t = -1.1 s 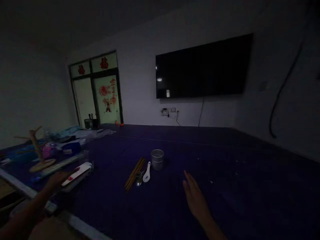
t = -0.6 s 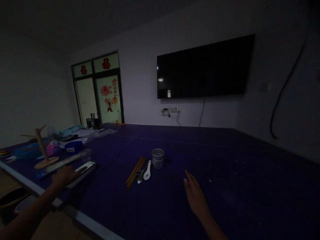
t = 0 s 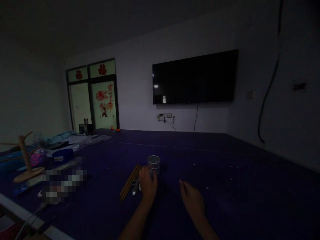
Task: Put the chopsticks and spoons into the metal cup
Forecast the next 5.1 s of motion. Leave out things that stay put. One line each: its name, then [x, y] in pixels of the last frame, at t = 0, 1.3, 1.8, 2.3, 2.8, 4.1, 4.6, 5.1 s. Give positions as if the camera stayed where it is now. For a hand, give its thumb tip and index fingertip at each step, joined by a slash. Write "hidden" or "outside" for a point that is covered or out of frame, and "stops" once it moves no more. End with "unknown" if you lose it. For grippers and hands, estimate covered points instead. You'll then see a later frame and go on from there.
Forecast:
left hand: [153, 170]/[152, 167] [144, 174]/[140, 170] [133, 173]/[132, 173] [134, 175]/[131, 179] [136, 176]/[130, 178] [132, 177]/[130, 178] [134, 179]/[130, 178] unknown
right hand: [180, 181]/[179, 184] [194, 185]/[197, 197] [200, 183]/[202, 196] stops

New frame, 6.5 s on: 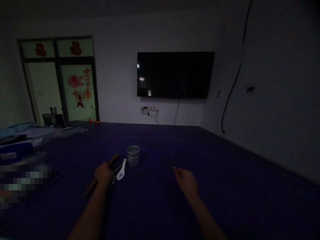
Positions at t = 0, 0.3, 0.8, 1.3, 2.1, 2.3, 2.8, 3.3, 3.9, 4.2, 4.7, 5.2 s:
bundle of wooden chopsticks: hidden [102, 173] [101, 173] [99, 168] [137, 145] [150, 153] [153, 162] [156, 163] [154, 165] [151, 167] [152, 164] [153, 177]
right hand: [174, 168]/[176, 179] [174, 168]/[176, 178] [174, 168]/[176, 179] [174, 168]/[175, 178] [162, 172]/[159, 166] [151, 181]/[149, 172] [157, 180]/[152, 181] [156, 178]/[153, 182] [156, 179]/[152, 185] [154, 183]/[149, 186] [152, 182]/[149, 184] [149, 181]/[153, 192]

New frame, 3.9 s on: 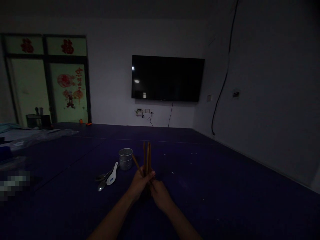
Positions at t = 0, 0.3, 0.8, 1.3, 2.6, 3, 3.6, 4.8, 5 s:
bundle of wooden chopsticks: [146, 168] [144, 169] [145, 167] [145, 180] [147, 184] stops
left hand: [156, 172]/[152, 171] [154, 170]/[149, 174] [152, 168]/[150, 164] [150, 178]/[148, 175] [150, 181]/[150, 184] [150, 183]/[152, 179] [148, 184]/[151, 181] [144, 183]/[149, 181] [144, 183]/[147, 182]
right hand: [148, 182]/[144, 189] [146, 186]/[142, 190] [144, 185]/[141, 187] [141, 185]/[145, 196] [145, 187]/[147, 195] [147, 190]/[147, 195] [150, 192]/[149, 197] [151, 190]/[149, 194] [149, 191]/[148, 192]

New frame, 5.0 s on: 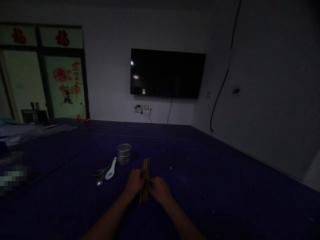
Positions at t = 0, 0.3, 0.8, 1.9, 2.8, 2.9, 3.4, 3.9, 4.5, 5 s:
left hand: [142, 177]/[146, 177] [138, 173]/[138, 174] [140, 173]/[136, 174] [144, 167]/[145, 172] [140, 174]/[139, 175] stops
right hand: [147, 186]/[146, 186] [146, 185]/[145, 182] [146, 186]/[145, 184] [142, 178]/[140, 172] [149, 182]/[147, 181] [149, 182]/[147, 182] [148, 183]/[142, 179] [147, 185]/[140, 175] stops

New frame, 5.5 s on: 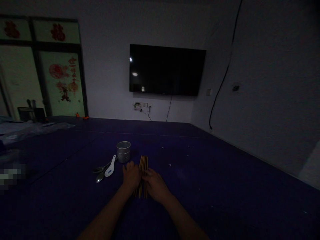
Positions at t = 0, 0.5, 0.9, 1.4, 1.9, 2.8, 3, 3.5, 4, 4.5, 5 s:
left hand: [138, 169]/[137, 169] [139, 170]/[137, 171] [141, 168]/[140, 170] [143, 171]/[142, 173] [144, 171]/[143, 171] [144, 166]/[144, 168] [144, 164]/[144, 168] [140, 170]/[138, 173] [149, 172]/[141, 168] [147, 173]/[142, 168] [146, 172]/[143, 169]
right hand: [147, 184]/[138, 180] [143, 185]/[139, 186] [140, 188]/[139, 185] [145, 184]/[141, 184] [148, 180]/[146, 182] [146, 176]/[140, 176] [143, 178]/[140, 172] [152, 179]/[145, 179] [151, 177]/[148, 181] stops

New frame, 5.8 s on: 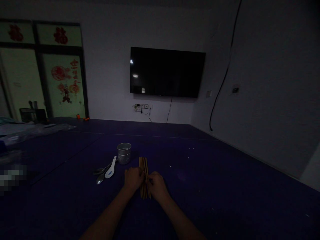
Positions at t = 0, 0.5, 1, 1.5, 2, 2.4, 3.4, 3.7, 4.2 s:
right hand: [148, 181]/[145, 182] [147, 184]/[141, 181] [146, 184]/[142, 178] [148, 184]/[141, 182] [148, 184]/[142, 184] [147, 184]/[141, 181] [147, 183]/[142, 173] [147, 183]/[143, 173] [147, 184]/[142, 182]

